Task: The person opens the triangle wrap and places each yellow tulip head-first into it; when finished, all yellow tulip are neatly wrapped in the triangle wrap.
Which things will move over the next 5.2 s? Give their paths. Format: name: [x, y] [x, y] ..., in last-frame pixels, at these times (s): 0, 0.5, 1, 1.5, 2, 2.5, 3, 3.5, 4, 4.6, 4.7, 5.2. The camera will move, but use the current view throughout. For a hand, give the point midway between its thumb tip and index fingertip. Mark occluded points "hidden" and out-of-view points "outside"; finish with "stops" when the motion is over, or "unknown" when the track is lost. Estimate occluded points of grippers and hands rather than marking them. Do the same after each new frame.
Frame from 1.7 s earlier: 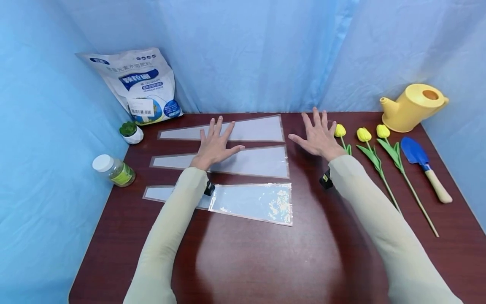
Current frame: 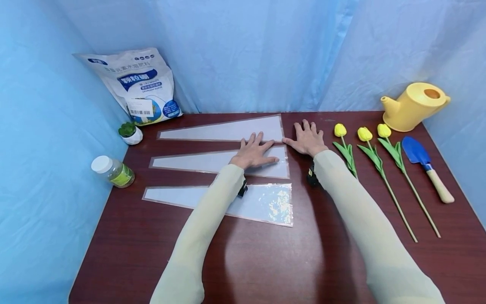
right hand: [293, 131] [292, 130] [284, 129] [283, 120] [282, 118] [279, 117] [277, 121] [275, 125] [283, 126] [285, 130] [285, 131] [286, 126]

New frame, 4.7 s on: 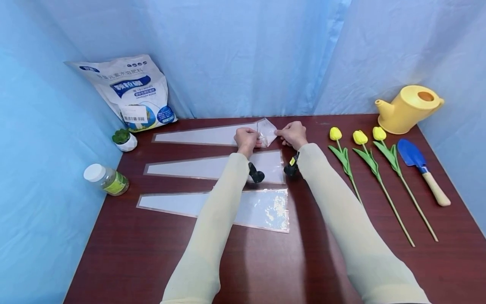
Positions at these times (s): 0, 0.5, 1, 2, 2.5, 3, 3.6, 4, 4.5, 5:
right hand: [280, 134] [281, 130] [303, 124] [361, 157] [359, 176] [357, 191] [358, 191] [359, 192] [357, 193] [355, 188]

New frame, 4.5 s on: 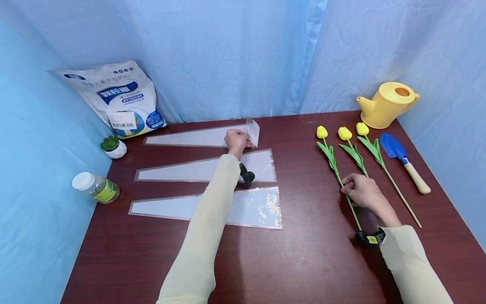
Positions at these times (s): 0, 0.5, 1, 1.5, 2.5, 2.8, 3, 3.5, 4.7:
yellow tulip: [336, 170] [338, 167] [337, 162] [345, 158] [353, 160] [351, 158] [349, 154] [343, 142] [319, 118]
right hand: [344, 187] [342, 182] [337, 180] [335, 175] [335, 168] [334, 163] [332, 158] [323, 144] [299, 121]

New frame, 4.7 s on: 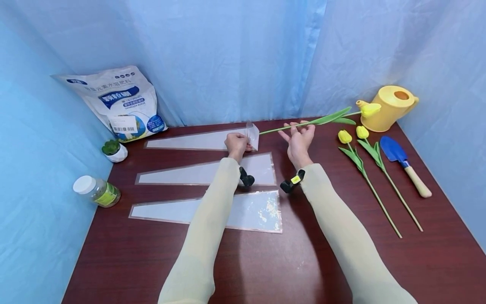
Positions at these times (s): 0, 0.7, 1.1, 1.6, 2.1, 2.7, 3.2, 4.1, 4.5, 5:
yellow tulip: [319, 122] [310, 115] [309, 115] [303, 114] [301, 118] [294, 118] [288, 122] [274, 127] [273, 128] [269, 129]
left hand: [253, 139] [254, 137] [257, 132] [258, 132] [257, 132] [258, 132] [258, 131] [263, 130] stops
right hand: [299, 124] [293, 119] [292, 120] [291, 118] [294, 119] [294, 118] [291, 119] [291, 119] [296, 120] [291, 121]

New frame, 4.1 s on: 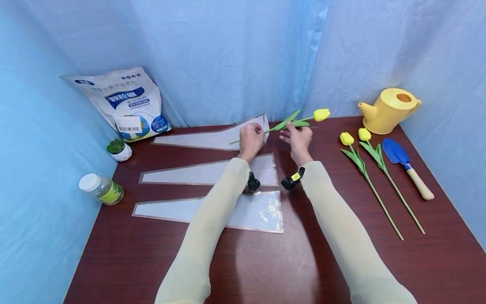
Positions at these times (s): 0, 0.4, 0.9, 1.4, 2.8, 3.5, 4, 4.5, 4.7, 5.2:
yellow tulip: [276, 128] [276, 129] [271, 130] [267, 131] [257, 134] [250, 135] [249, 136] [253, 136] stops
left hand: [266, 131] [265, 131] [267, 130] [267, 129] [269, 127] [272, 126] [272, 124] [255, 124] [252, 133] [248, 134]
right hand: [293, 121] [298, 121] [293, 122] [288, 122] [289, 124] [281, 125] [280, 126] [284, 127] [285, 127] [288, 128]

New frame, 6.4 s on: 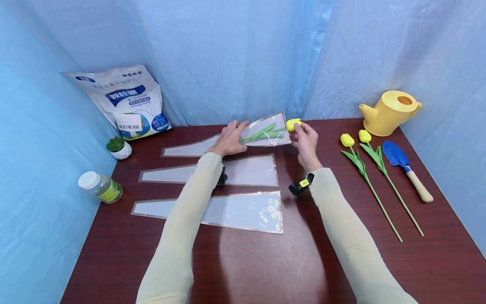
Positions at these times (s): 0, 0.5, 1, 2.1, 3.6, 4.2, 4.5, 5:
clear triangular flower wrap: [235, 139] [232, 139] [233, 139] [233, 139] [233, 139] [231, 140] [229, 139] [223, 141]
yellow tulip: [251, 139] [247, 140] [244, 140] [234, 142] [232, 143] [226, 144] [223, 144] [217, 144]
right hand: [298, 123] [296, 126] [294, 126] [290, 125] [291, 132] [285, 127] [279, 134] [276, 139]

